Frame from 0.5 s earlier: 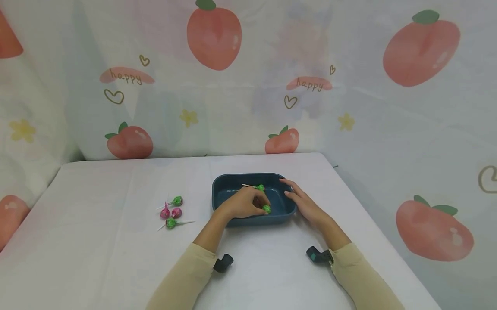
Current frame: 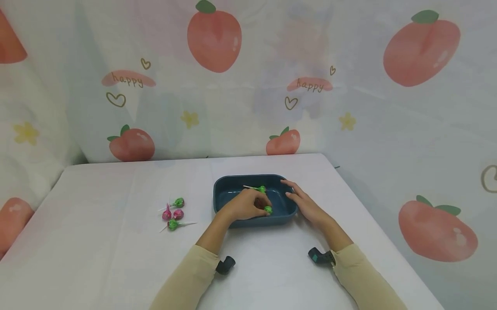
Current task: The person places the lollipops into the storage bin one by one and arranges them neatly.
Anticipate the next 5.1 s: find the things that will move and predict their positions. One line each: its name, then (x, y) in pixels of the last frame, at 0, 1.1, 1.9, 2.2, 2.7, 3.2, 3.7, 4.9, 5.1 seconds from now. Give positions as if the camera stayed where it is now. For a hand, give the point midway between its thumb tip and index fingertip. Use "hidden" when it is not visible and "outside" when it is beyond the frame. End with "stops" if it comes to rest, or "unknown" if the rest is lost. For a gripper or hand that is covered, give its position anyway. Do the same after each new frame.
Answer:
left hand: (279, 212) (278, 212) (278, 213) (280, 209) (264, 213) (262, 210) (244, 194) (179, 210) (175, 213)

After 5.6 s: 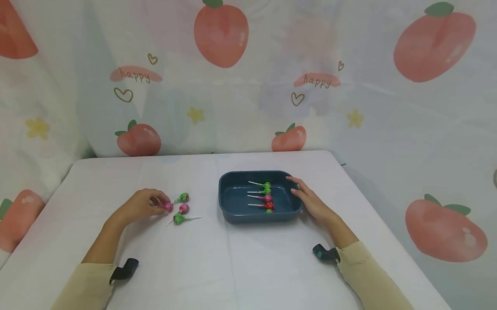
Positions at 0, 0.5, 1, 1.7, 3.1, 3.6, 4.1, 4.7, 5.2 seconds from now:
pink lollipop: (168, 207) (167, 203) (176, 194) (195, 183) (228, 176) (243, 178) (246, 178) (248, 182) (249, 184)
left hand: (178, 208) (178, 205) (187, 197) (207, 185) (239, 179) (254, 180) (256, 180) (257, 183) (258, 184)

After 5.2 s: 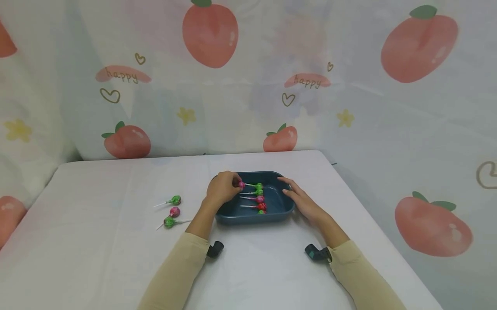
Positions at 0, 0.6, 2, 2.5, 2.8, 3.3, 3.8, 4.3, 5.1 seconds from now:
left hand: (250, 185) (248, 187) (248, 186) (248, 184) (242, 183) (223, 179) (199, 185) (186, 193) (185, 199)

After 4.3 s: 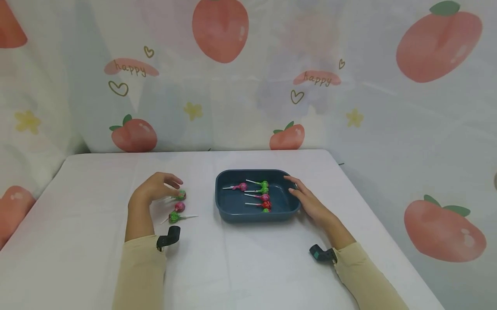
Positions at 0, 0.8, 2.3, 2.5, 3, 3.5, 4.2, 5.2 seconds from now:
green lollipop: (180, 195) (180, 195) (182, 188) (183, 185) (187, 179) (203, 172) (219, 176) (242, 183)
left hand: (192, 189) (190, 195) (196, 190) (197, 187) (200, 181) (216, 174) (233, 177) (254, 186)

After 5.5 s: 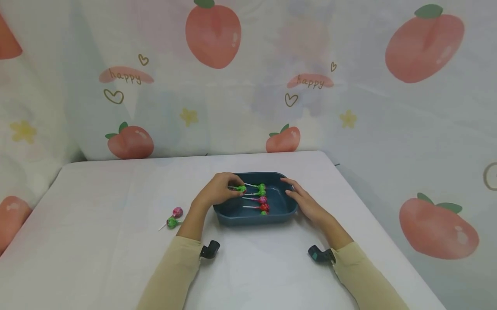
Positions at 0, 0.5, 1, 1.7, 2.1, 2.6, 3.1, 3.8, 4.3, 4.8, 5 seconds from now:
left hand: (252, 190) (251, 190) (251, 193) (250, 195) (250, 193) (249, 194) (251, 192) (238, 188) (221, 189) (198, 203) (192, 208)

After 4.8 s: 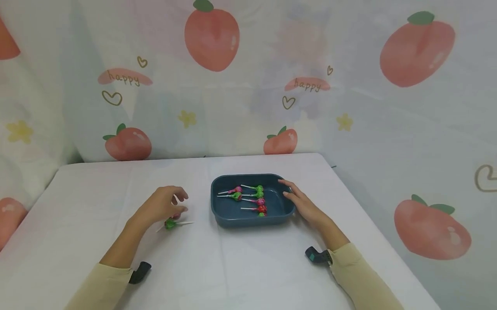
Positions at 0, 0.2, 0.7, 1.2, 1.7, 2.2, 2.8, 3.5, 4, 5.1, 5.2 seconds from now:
pink lollipop: (175, 214) (175, 214) (175, 213) (174, 213) (175, 214) (175, 213) (175, 208) (184, 196) (190, 194) (205, 191) (207, 190)
left hand: (196, 205) (190, 209) (187, 216) (185, 215) (186, 216) (186, 216) (187, 211) (195, 199) (203, 197) (217, 193) (219, 192)

